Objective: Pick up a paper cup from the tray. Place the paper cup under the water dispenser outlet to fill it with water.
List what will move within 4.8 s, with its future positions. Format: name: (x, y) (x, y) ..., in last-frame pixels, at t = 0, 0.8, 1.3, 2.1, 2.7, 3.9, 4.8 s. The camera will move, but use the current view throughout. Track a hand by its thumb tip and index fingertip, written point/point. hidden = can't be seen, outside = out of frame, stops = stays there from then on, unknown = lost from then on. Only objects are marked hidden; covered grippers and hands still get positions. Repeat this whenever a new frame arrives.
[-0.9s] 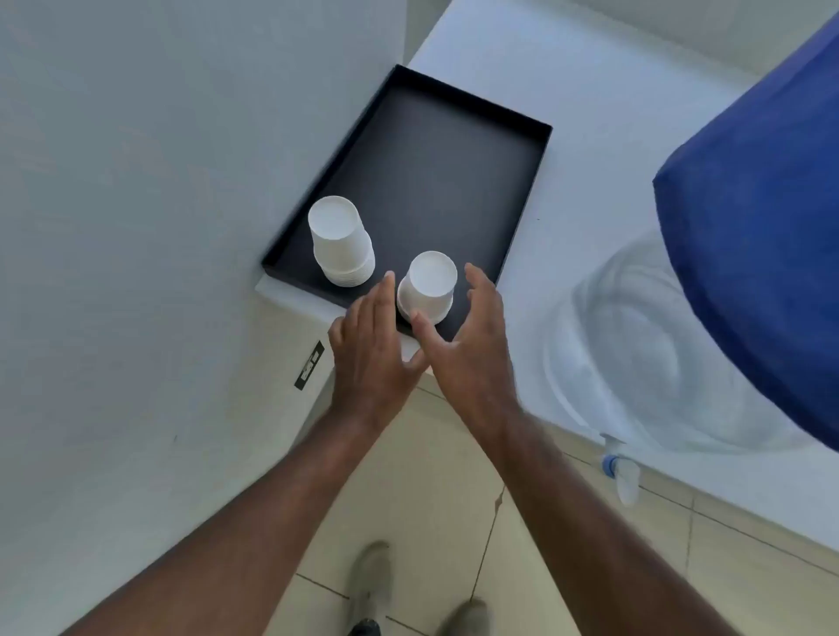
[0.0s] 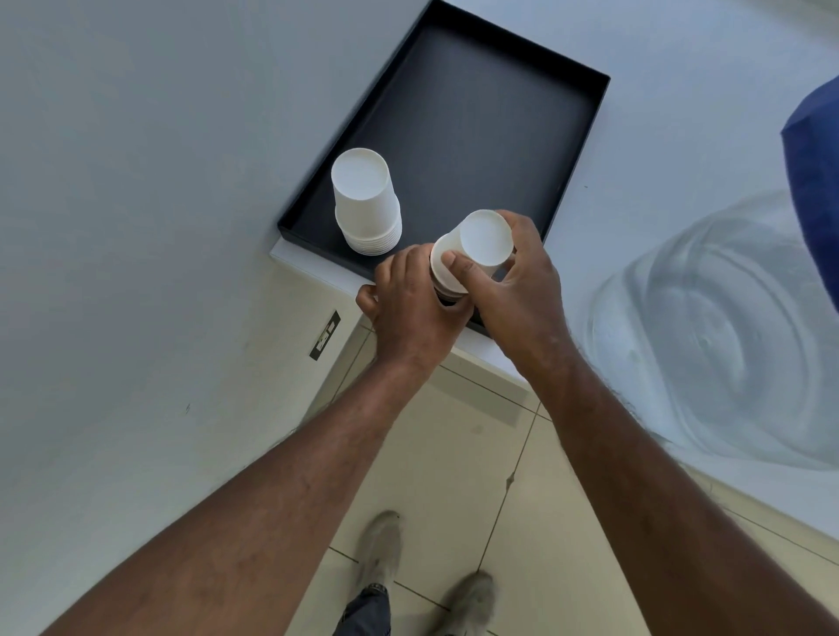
white paper cup: (475, 247) (565, 361) (611, 558) (619, 495) (630, 478) (645, 483) (652, 486)
left hand: (471, 286)/(439, 257) (452, 359)/(433, 329) (645, 556)/(609, 508) (666, 523)/(686, 465) (694, 473)/(692, 456) stops
right hand: (449, 251)/(486, 213) (551, 400)/(598, 380) (565, 583)/(635, 561) (592, 495)/(626, 483) (597, 478)/(644, 462) (610, 477)/(659, 468) (618, 481)/(668, 473)

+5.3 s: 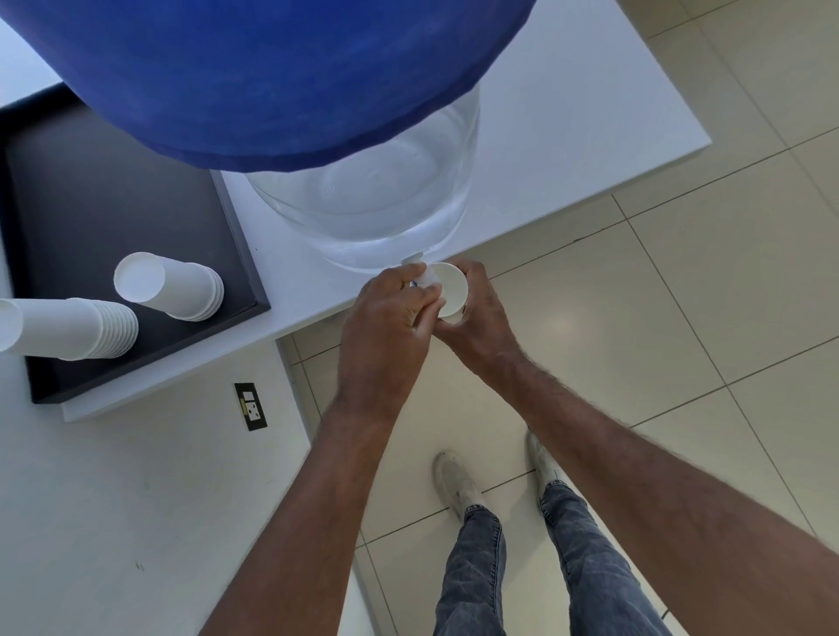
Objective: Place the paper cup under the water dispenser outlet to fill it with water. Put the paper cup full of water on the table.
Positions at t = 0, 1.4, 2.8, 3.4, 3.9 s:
white paper cup: (446, 291) (646, 70) (593, 7) stops
left hand: (436, 301)/(434, 284) (576, 120)/(548, 79) (539, 82)/(492, 49) stops
right hand: (420, 313)/(443, 274) (618, 96)/(655, 40) (578, 36)/outside stops

